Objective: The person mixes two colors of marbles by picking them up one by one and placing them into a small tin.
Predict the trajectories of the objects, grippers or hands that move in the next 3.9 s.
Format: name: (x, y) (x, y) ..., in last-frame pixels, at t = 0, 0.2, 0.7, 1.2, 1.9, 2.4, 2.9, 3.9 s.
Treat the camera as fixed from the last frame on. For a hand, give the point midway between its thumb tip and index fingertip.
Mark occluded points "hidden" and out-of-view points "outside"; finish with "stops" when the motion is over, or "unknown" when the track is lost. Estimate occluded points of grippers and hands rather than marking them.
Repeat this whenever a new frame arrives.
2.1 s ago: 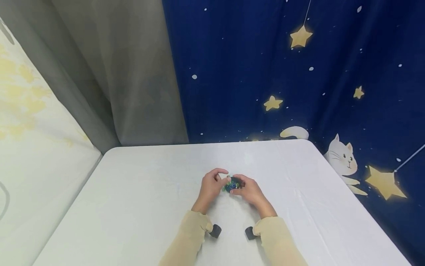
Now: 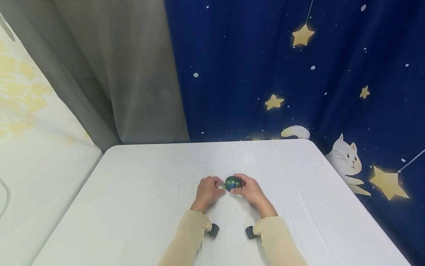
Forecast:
light green glass marble: (222, 188) (222, 186) (221, 187) (219, 183) (221, 179) (223, 176) (228, 179) hidden
left hand: (221, 189) (220, 189) (219, 189) (218, 186) (218, 179) (221, 175) (225, 176) (222, 178)

